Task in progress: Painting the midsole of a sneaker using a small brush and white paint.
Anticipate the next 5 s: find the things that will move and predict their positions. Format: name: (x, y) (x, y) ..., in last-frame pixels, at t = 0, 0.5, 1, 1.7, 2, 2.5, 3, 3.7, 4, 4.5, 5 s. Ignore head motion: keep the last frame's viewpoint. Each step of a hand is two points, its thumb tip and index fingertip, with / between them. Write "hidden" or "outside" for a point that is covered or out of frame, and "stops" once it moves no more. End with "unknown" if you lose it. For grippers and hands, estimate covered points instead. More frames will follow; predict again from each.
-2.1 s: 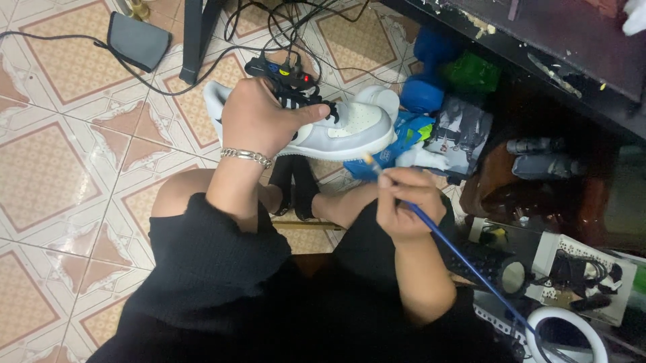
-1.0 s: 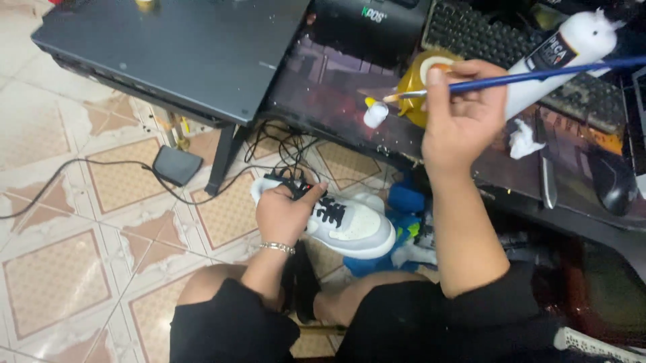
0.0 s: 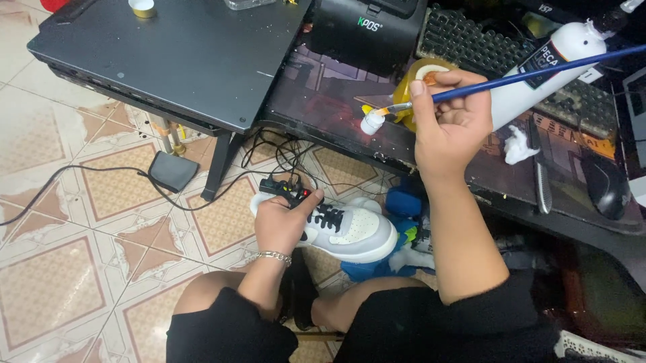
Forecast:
white and grey sneaker with black laces: (326, 223) (326, 225) (315, 230) (312, 230) stops
blue long-handled paintbrush: (510, 80) (513, 100) (480, 312) (445, 319) (441, 326) (450, 314) (444, 312) (451, 308) (451, 315) (440, 325) (450, 320)
left hand: (317, 198)/(295, 223) (324, 205)/(302, 223) (324, 216)/(296, 208) (321, 214)/(291, 205) (320, 213)/(290, 205) (320, 216)/(290, 207) (325, 213)/(276, 214) stops
right hand: (420, 80)/(441, 75) (439, 81)/(464, 81) (409, 255)/(421, 277) (384, 258)/(392, 276) (376, 263)/(384, 280) (391, 258)/(398, 273) (380, 265)/(390, 274) (388, 263)/(397, 269) (386, 265)/(398, 274) (376, 274)/(387, 282) (388, 266)/(397, 275)

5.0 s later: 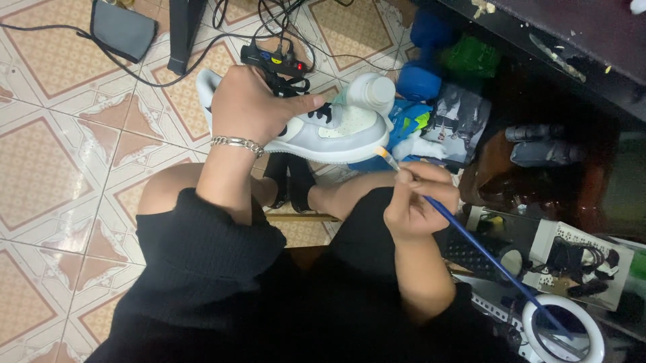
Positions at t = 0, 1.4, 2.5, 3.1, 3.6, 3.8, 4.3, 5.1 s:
white and grey sneaker with black laces: (301, 125) (304, 111) (284, 114) (268, 88) stops
blue long-handled paintbrush: (475, 242) outside outside (442, 237) (423, 241) (423, 240) (428, 236) (413, 245)
left hand: (324, 101)/(259, 105) (292, 96)/(276, 97) (287, 56)/(266, 70) (260, 40)/(219, 57) (258, 46)/(220, 48) (258, 47)/(223, 51) stops
right hand: (405, 174)/(415, 184) outside outside (374, 182)/(388, 192) (349, 182)/(367, 191) (349, 180)/(368, 189) (359, 173)/(376, 183) (344, 188)/(363, 194)

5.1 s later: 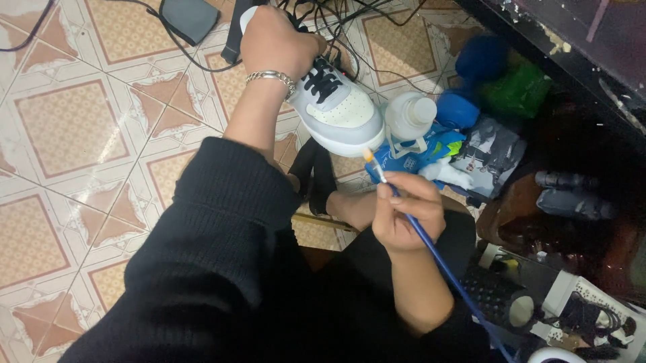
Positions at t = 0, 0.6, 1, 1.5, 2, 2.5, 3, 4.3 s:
blue long-handled paintbrush: (439, 257) (430, 260) (430, 260) (434, 258) (411, 260) (424, 259) (450, 257) (402, 236)
right hand: (379, 189)/(397, 199) (370, 185)/(385, 198) (368, 185)/(384, 197) (373, 187)/(389, 200) (352, 193)/(367, 203) (364, 194)/(379, 207) (380, 186)/(396, 194) (416, 161)/(415, 149)

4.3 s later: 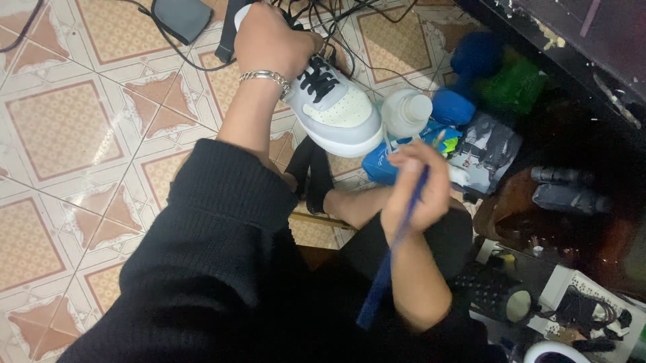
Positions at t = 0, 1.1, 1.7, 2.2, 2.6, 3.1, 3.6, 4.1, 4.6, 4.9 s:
blue long-handled paintbrush: (400, 234) (380, 219) (382, 215) (449, 234) (481, 213) (476, 237) (464, 247) (462, 250) (459, 256) (470, 250)
left hand: (314, 47)/(281, 40) (320, 33)/(295, 29) (319, 30)/(297, 22) (322, 31)/(290, 24) (347, 34)/(285, 36) (330, 39)/(282, 31) (327, 35)/(302, 22) (328, 35)/(306, 17) (326, 37)/(303, 18) (327, 38)/(309, 17)
right hand: (413, 159)/(412, 146) (366, 154)/(400, 129) (367, 153)/(395, 129) (430, 156)/(429, 126) (457, 166)/(467, 171) (421, 187)/(438, 200) (397, 186)/(414, 201) (400, 182)/(415, 201) (395, 191)/(413, 204) (407, 179)/(421, 197)

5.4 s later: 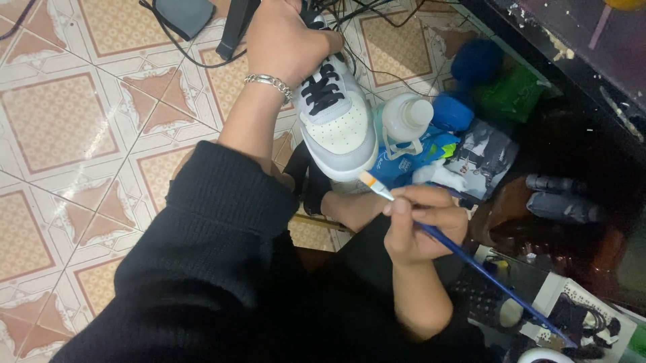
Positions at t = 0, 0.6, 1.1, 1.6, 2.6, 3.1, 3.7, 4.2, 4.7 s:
white and grey sneaker with black laces: (322, 93) (321, 95) (324, 96) (336, 115) (352, 120) (353, 114) (354, 117) (340, 101) (334, 97)
blue long-handled paintbrush: (467, 259) (481, 246) (536, 247) outside outside outside outside (572, 205) (492, 253)
left hand: (339, 42)/(325, 2) (339, 46)/(292, 25) (337, 48)/(318, 57) (357, 82)/(338, 79) (372, 38)/(318, 61) (363, 27)/(316, 62) (368, 31)/(321, 66) (358, 32)/(333, 58) (350, 27)/(306, 46)
right hand: (400, 200)/(417, 214) (417, 181)/(430, 200) (489, 158)/(520, 189) outside outside outside outside (492, 154)/(517, 175) (410, 197)/(420, 208)

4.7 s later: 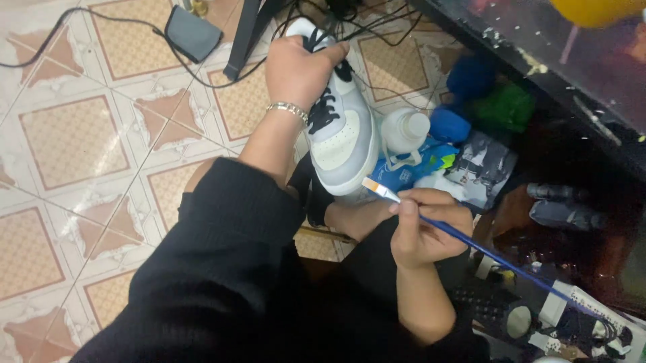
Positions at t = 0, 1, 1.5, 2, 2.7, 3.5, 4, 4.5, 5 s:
blue long-handled paintbrush: (485, 251) (473, 258) (476, 247) (485, 236) (483, 238) (479, 229) (476, 227) (486, 236) (487, 244)
left hand: (347, 47)/(307, 66) (343, 55)/(301, 61) (345, 56)/(309, 63) (343, 59)/(321, 57) (348, 61)/(319, 65) (354, 62)/(307, 66) (356, 64)/(310, 65) (352, 60)/(307, 68) (350, 59)/(309, 67)
right hand: (406, 200)/(416, 211) (392, 209)/(405, 217) (396, 200)/(409, 207) (408, 189)/(415, 201) (404, 193)/(407, 204) (409, 194)/(417, 203) (403, 192)/(409, 200) (409, 187)/(417, 200) (402, 199)/(411, 208)

